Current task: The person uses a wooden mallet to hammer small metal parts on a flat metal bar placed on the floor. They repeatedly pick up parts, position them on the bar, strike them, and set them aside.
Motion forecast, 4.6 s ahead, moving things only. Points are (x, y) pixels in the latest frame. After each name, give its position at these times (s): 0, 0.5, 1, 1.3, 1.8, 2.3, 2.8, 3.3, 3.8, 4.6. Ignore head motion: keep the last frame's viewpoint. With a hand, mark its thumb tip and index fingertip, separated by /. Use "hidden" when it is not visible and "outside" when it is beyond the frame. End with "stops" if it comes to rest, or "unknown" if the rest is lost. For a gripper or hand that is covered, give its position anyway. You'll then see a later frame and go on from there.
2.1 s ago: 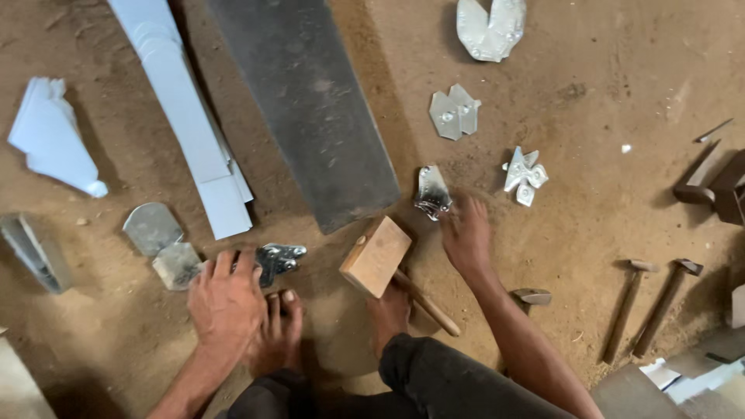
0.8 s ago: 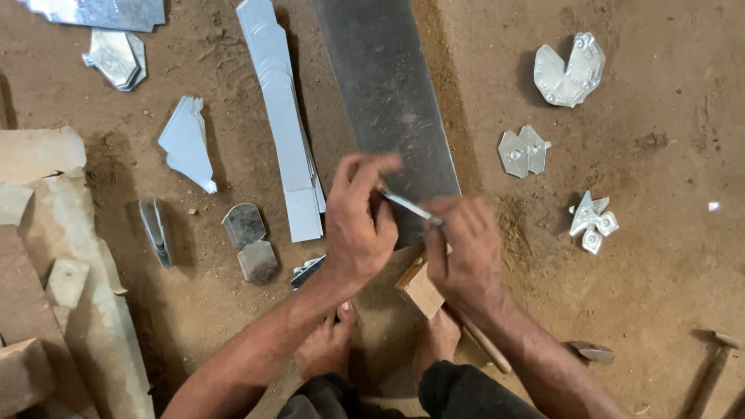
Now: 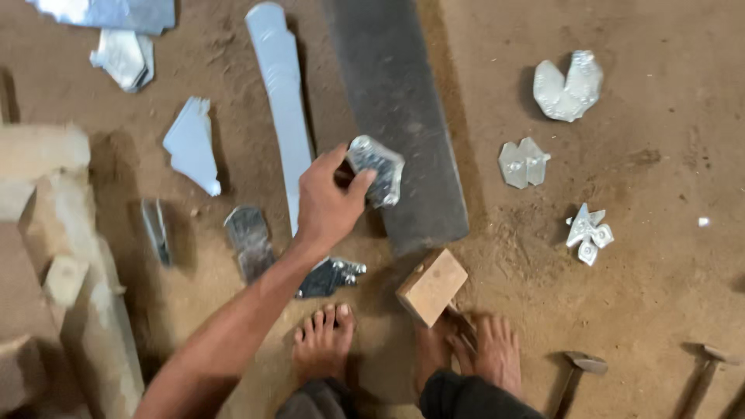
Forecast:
wooden mallet: (435, 291) (428, 153) (409, 175) (379, 178) (436, 152) (389, 161) (427, 201) (439, 284) (439, 284) (466, 290)
polygonal studded metal plate: (376, 170) (378, 171) (354, 182) (354, 182) (358, 177) (361, 191) (361, 194) (321, 277) stops
flared metal bracket with spade tip: (588, 229) (588, 229) (588, 229) (588, 229) (588, 229) (588, 229) (588, 229) (588, 229) (592, 231) (393, 159)
left hand: (370, 171)/(353, 145) (376, 168)/(380, 170) (351, 183)/(354, 173) (350, 182)/(354, 170) (354, 177)/(362, 163) (358, 185)/(365, 173) (361, 194)/(365, 181) (305, 284)/(307, 267) (325, 268)/(318, 250) (389, 172)/(357, 141)
right hand: (457, 331)/(477, 312) (489, 257)/(489, 247) (463, 253)/(467, 230) (455, 256)/(458, 224) (500, 258)/(506, 225) (465, 250)/(464, 223) (483, 273)/(484, 246) (481, 338)/(482, 323) (592, 230)/(616, 222) (507, 357)/(504, 351)

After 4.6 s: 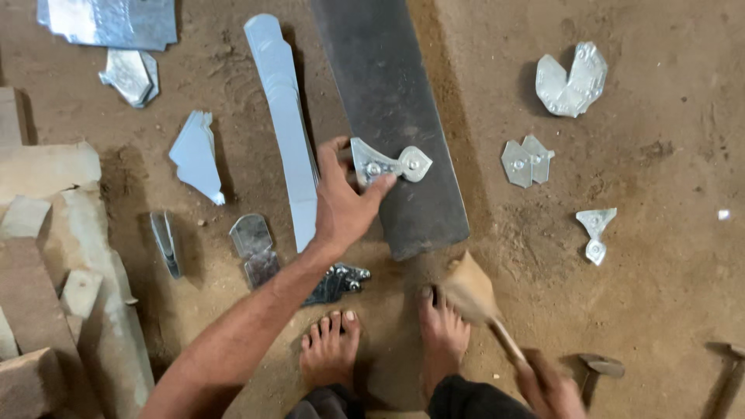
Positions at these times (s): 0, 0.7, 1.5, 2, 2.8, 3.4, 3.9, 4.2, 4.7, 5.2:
wooden mallet: (473, 293) (425, 130) (503, 171) (458, 130) (529, 220) (416, 250) (463, 238) (440, 224) (460, 199) (434, 251)
flared metal bracket with spade tip: (389, 164) (396, 160) (383, 160) (401, 163) (346, 239) (379, 274) (395, 263) (394, 255) (373, 234) (360, 220)
left hand: (385, 178)/(353, 148) (388, 169)/(381, 164) (372, 143)/(375, 137) (392, 171)/(388, 171) (327, 250)/(323, 239) (379, 261)/(388, 247) (379, 260)/(383, 240) (378, 249)/(380, 234) (356, 235)/(355, 223) (365, 247)/(354, 234)
right hand: (517, 361)/(514, 355) (485, 212)/(489, 174) (530, 261)/(540, 233) (499, 236)/(509, 195) (546, 317)/(557, 291) (496, 328)/(493, 293) (512, 320)/(514, 290) (492, 311)/(491, 273) (506, 291)/(507, 260) (497, 321)/(495, 288)

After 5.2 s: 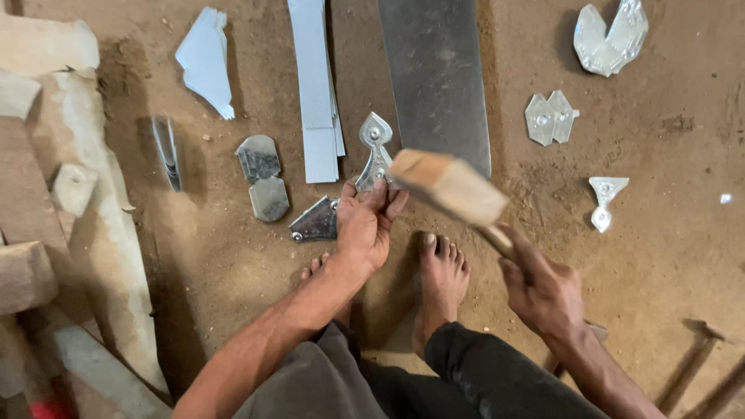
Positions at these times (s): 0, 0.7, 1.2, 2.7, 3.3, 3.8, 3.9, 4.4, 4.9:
wooden mallet: (452, 192) (478, 186) (519, 194) (446, 160) (457, 106) (469, 126) (494, 169) (465, 189) (458, 218)
flared metal bracket with spade tip: (375, 156) (398, 167) (412, 171) (388, 202) (396, 194) (377, 158) (377, 156) (380, 161) (391, 172)
left hand: (380, 182)/(368, 170) (391, 189)/(379, 179) (415, 185)/(402, 170) (393, 183)/(391, 141) (385, 207)/(385, 201) (390, 180)/(389, 179) (393, 180)/(391, 178) (394, 188)/(393, 188) (398, 198)/(395, 199)
right hand: (509, 264)/(511, 232) (524, 275)/(527, 243) (547, 284)/(560, 257) (511, 233)/(512, 204) (418, 217)/(418, 215) (514, 217)/(520, 216) (516, 245)/(517, 233) (510, 265)/(516, 263) (523, 273)/(528, 277)

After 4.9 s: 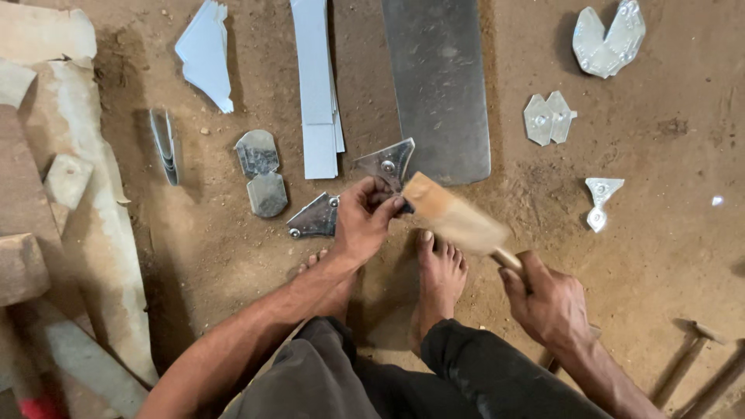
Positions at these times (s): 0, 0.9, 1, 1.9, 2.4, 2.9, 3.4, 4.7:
wooden mallet: (458, 219) (541, 167) (542, 169) (482, 74) (507, 131) (582, 149) (551, 98) (565, 130)
flared metal bracket with spade tip: (391, 171) (442, 144) (432, 146) (457, 121) (444, 135) (495, 105) (515, 94) (533, 64)
left hand: (399, 198)/(395, 198) (425, 121)/(364, 7) (401, 131)/(382, 79) (435, 128)/(427, 121) (435, 123)/(435, 112) (452, 112)/(403, 81) (445, 114)/(421, 94) (451, 118)/(431, 105)
right hand: (522, 274)/(527, 278) (541, 259)/(533, 255) (537, 257)/(530, 253) (512, 189)/(522, 144) (534, 223)/(546, 179) (568, 259)/(573, 231) (547, 203)/(556, 171) (556, 233)/(562, 205)

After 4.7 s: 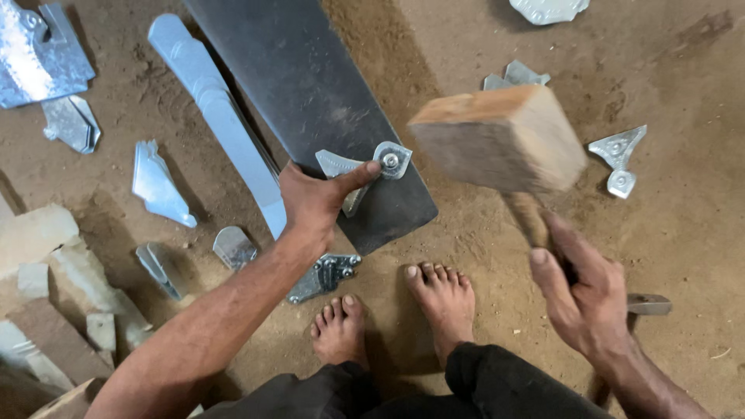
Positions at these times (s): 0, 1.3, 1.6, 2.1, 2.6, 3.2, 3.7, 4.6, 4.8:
wooden mallet: (501, 145) (444, 247) (444, 247) (481, 228) (377, 142) (440, 101) (436, 130) (528, 184) (497, 177)
flared metal bracket with spade tip: (361, 171) (252, 337) (203, 391) stops
flared metal bracket with spade tip: (619, 158) (603, 175) (424, 264) (350, 180) (359, 172) (362, 168) (350, 160) (264, 255) (319, 282)
left hand: (375, 170)/(355, 158) (269, 334)/(240, 327) (323, 297)/(333, 276) (339, 189)/(303, 161) (357, 174)/(345, 163) (362, 164)/(324, 123) (340, 178)/(355, 180) (266, 270)/(261, 264) (321, 275)/(323, 257)
right hand: (538, 251)/(542, 212) (565, 190)/(577, 169) (451, 283)/(448, 269) (537, 300)/(557, 286) (469, 233)/(470, 188) (505, 229)/(515, 188) (504, 253)/(516, 210) (560, 295)/(577, 260) (536, 285)/(549, 248)

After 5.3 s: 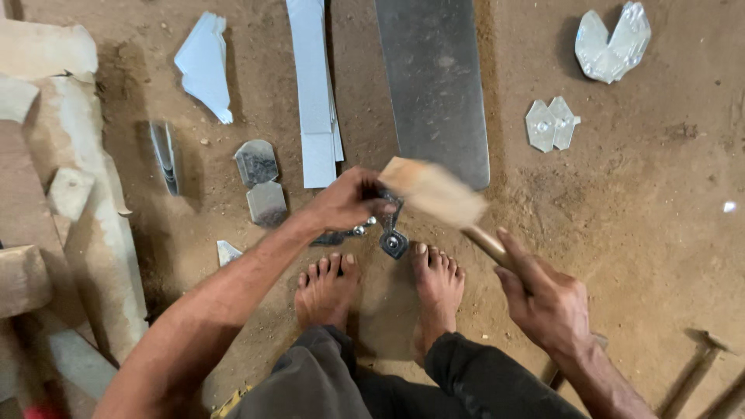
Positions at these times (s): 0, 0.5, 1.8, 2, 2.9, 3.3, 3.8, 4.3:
wooden mallet: (436, 198) (436, 186) (489, 159) (449, 198) (513, 166) (485, 163) (498, 162) (427, 183)
flared metal bracket with spade tip: (392, 223) (406, 209) (381, 157) (390, 151) (415, 182) (417, 210) (388, 198) (408, 216)
left hand: (399, 206)/(404, 203) (391, 199)/(396, 189) (383, 187)/(367, 171) (391, 184)/(383, 168) (416, 170)/(412, 148) (402, 184)/(405, 173) (379, 184)/(378, 174) (390, 198)/(387, 192)
right hand: (508, 276)/(512, 240) (506, 263)/(510, 230) (530, 266)/(537, 231) (528, 282)/(529, 254) (537, 277)/(553, 249) (514, 274)/(527, 244) (518, 272)/(533, 242) (494, 274)/(503, 241)

